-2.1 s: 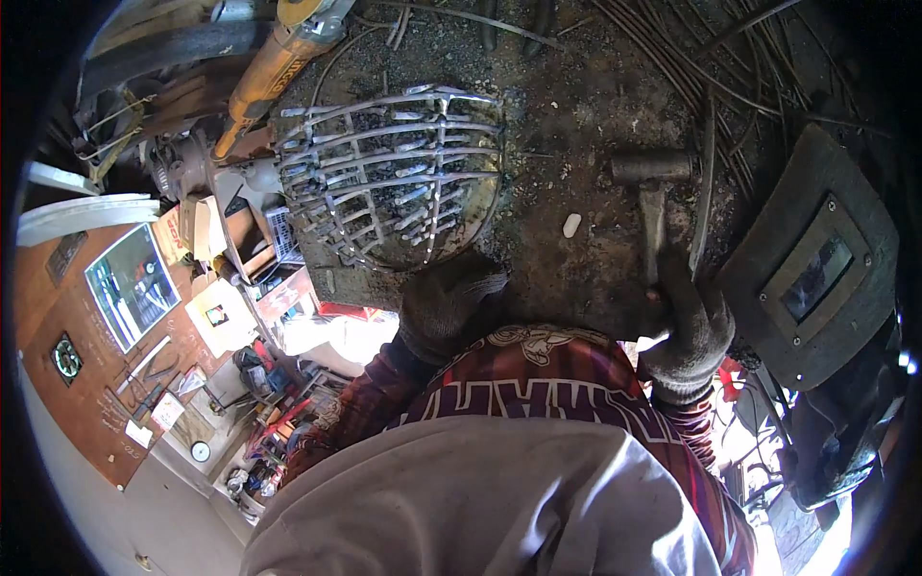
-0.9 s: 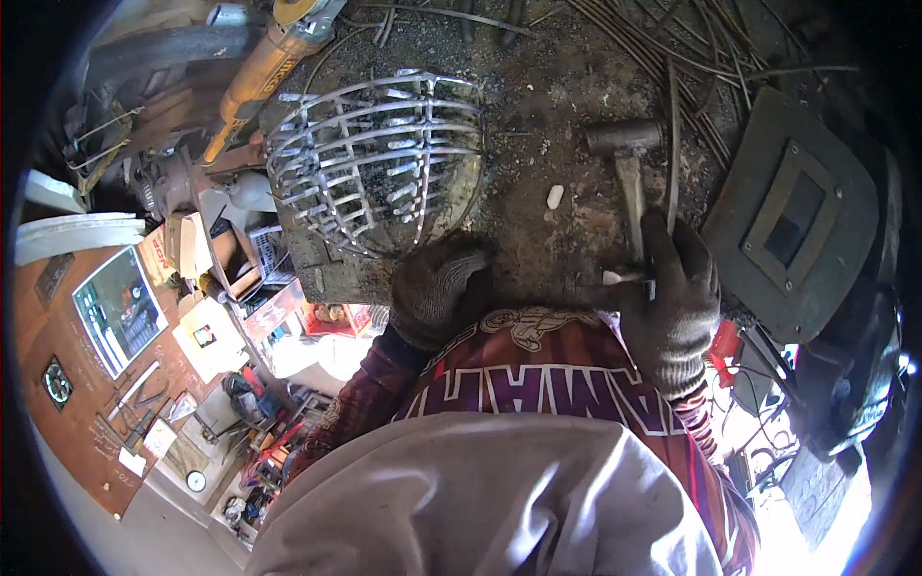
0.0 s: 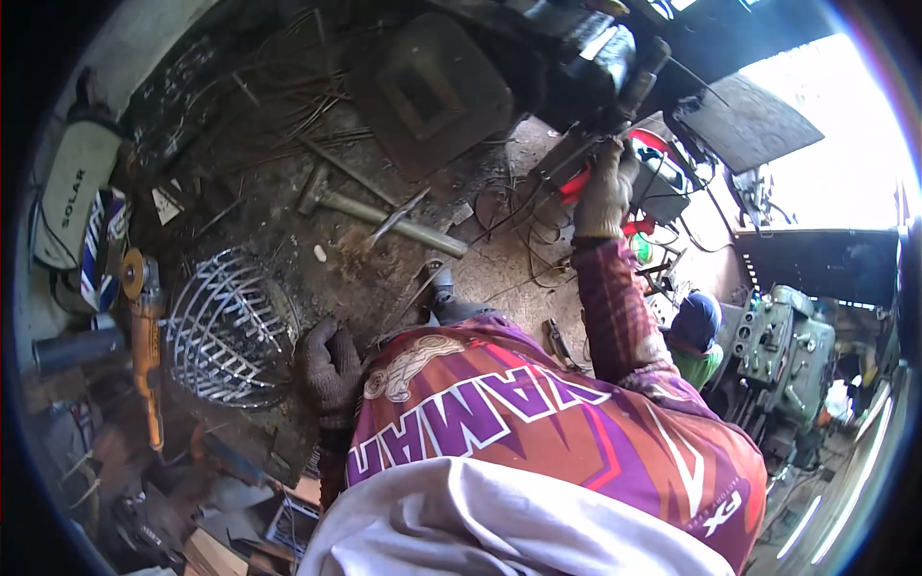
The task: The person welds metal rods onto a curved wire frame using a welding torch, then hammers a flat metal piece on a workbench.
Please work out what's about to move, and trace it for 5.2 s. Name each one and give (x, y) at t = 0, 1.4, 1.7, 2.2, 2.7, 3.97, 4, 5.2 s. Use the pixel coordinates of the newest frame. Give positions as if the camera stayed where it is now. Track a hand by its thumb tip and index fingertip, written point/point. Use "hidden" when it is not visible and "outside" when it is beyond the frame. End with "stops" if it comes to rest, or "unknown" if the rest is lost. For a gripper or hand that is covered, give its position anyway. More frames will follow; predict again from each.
welding electrode holder: (637, 89) (662, 75) (530, 97) (373, 165) (328, 182) (326, 190) stops
left hand: (339, 334)/(329, 323) (354, 325)/(340, 311) (354, 330)/(340, 315) (350, 376)/(340, 363) (353, 372)/(341, 363) (352, 375)/(341, 364) (352, 374)/(341, 364) (350, 375)/(334, 362)
right hand: (618, 139)/(622, 142) (649, 147)/(641, 150) (536, 172)/(521, 167) (414, 231)/(413, 178) (378, 227)/(362, 169) (378, 230)/(359, 175) stops

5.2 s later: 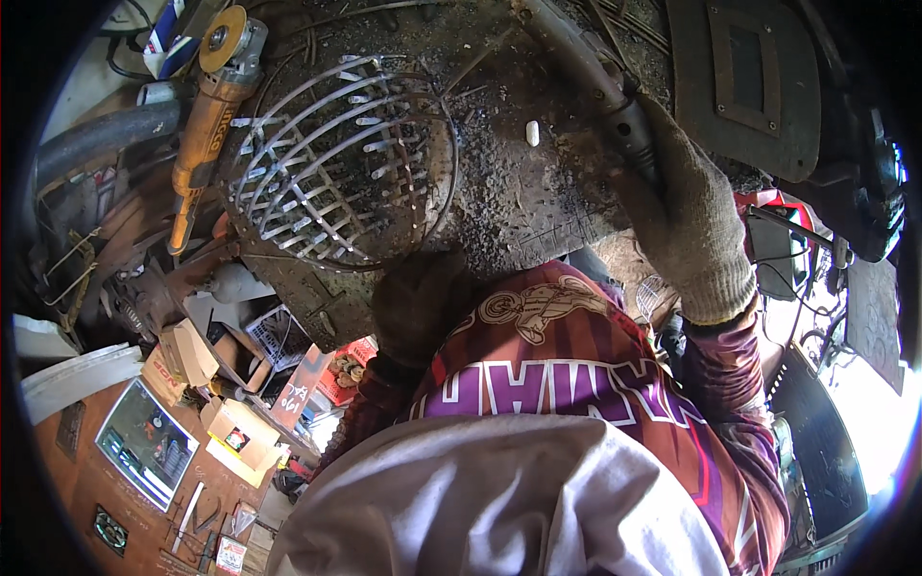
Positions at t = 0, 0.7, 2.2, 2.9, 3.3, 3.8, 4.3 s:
welding electrode holder: (591, 75) (588, 73) (609, 81) (612, 74) (614, 70) (597, 69) hidden
left hand: (464, 274)/(457, 255) (465, 272)/(460, 254) (467, 273)/(464, 248) (469, 275)/(465, 252) (469, 275)/(465, 256) (464, 279)/(463, 260) (482, 277)/(461, 249)
right hand: (627, 171)/(639, 95) (626, 169)/(639, 91) (635, 177)/(661, 106) (626, 171)/(642, 98) (639, 169)/(659, 104) (623, 166)/(649, 94) (624, 181)/(640, 115)

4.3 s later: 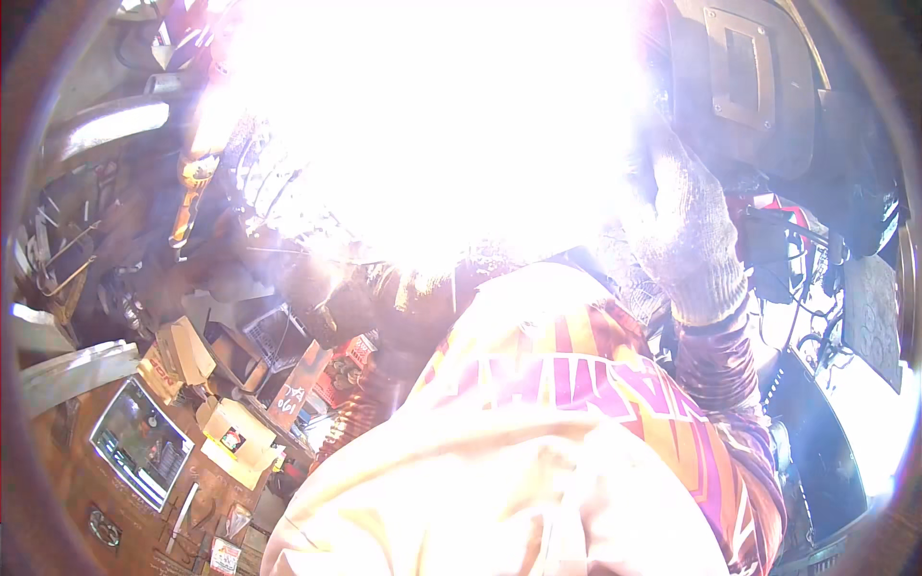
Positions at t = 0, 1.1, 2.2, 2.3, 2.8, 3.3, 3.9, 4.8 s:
welding electrode holder: hidden (589, 85) (581, 86) (582, 86) (580, 87) (612, 70) (583, 84) (606, 75)
left hand: (481, 275)/(460, 246) (465, 270)/(460, 249) (462, 275)/(454, 250) stops
right hand: (620, 178)/(636, 114) (620, 177)/(635, 104) (611, 179)/(634, 103) (612, 179)/(631, 106) (609, 182)/(628, 104) (627, 169)/(652, 100) (617, 179)/(633, 97) (632, 169)/(650, 99)

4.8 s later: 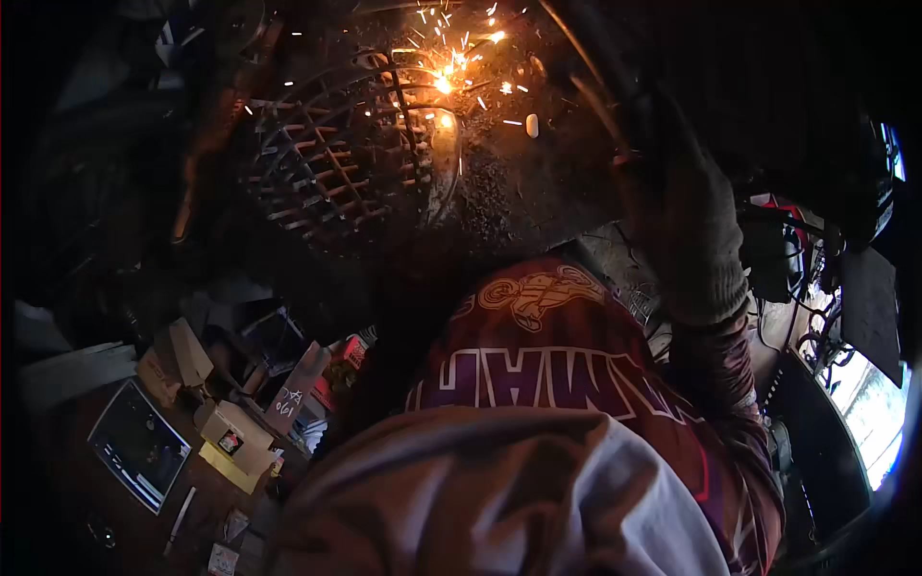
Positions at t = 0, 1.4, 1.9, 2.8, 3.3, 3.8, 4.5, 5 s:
welding electrode holder: (605, 69) hidden (582, 73) (571, 76) (638, 63) (718, 107) (863, 297) hidden
left hand: (460, 268)/(456, 247) (461, 266)/(454, 243) (465, 270)/(460, 246) (451, 260)/(439, 247) (464, 261)/(451, 244) (466, 258)/(458, 238) (442, 234)/(441, 219) (450, 237)/(450, 220)
right hand: (631, 160)/(648, 92) (610, 164)/(632, 93) (619, 162)/(627, 85) (604, 168)/(616, 90) (632, 162)/(657, 94) (678, 183)/(706, 128) (759, 277)/(776, 228) (856, 343)/(855, 307)

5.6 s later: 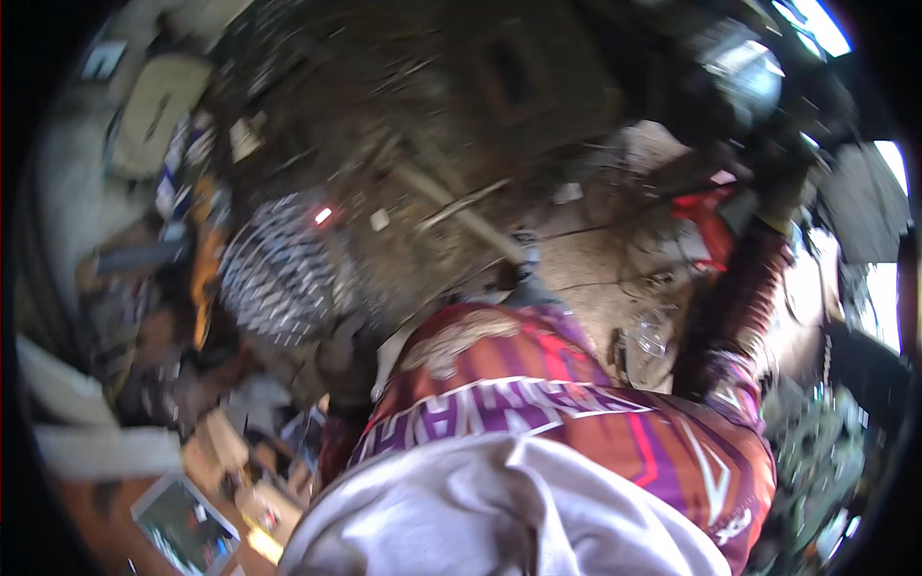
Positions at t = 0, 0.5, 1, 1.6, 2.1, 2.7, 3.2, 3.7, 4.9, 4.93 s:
welding electrode holder: (797, 115) (766, 139) (759, 135) (759, 135) (759, 135) hidden hidden hidden hidden hidden
thin steel chipping hammer: (432, 156) (432, 156) (432, 156) (432, 156) (432, 156) (432, 156) (432, 156) (422, 157) (260, 302) (257, 307)
left hand: (364, 327)/(359, 318) (371, 327)/(364, 315) (370, 325)/(363, 315) (378, 326)/(371, 312) (383, 328)/(375, 314) (382, 334)/(375, 322) (378, 336)/(373, 331) (381, 342)/(373, 336) (342, 373)/(298, 313) (329, 371)/(297, 320)
right hand: (798, 150)/(777, 125) (757, 138)/(749, 128) (741, 178)/(747, 169) (445, 236)/(442, 166) (472, 201)/(456, 157) (473, 223)/(457, 190) (470, 229)/(451, 189) (464, 235)/(447, 191) (354, 362)/(302, 343) (350, 374)/(296, 355)

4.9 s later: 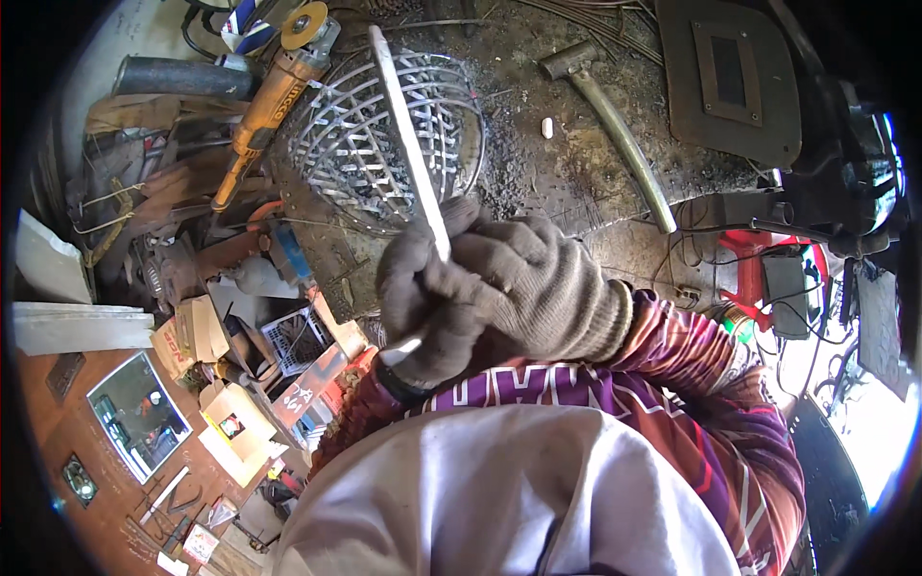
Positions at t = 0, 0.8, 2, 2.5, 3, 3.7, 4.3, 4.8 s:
metal-handled club hammer: (614, 127) (600, 183) (552, 137) (544, 145) (541, 139) (544, 148) (541, 137) (542, 159)
thin steel chipping hammer: (415, 161) (262, 198) (332, 212) (331, 214) (328, 218) (327, 218) (327, 212) (334, 203)
left hand: (472, 288)/(437, 204) (334, 222)/(309, 199) (427, 226)/(399, 227) (423, 230)/(397, 233) (419, 235)/(405, 248) (422, 237)/(405, 243) (422, 235)/(406, 237) (431, 224)/(411, 241)
right hand: (475, 295)/(429, 252) (575, 160)/(575, 165) (559, 151)/(543, 116) (559, 158)/(536, 125) (562, 153)/(537, 117) (565, 162)/(547, 126) (563, 166)/(541, 130) (557, 169)/(540, 138)

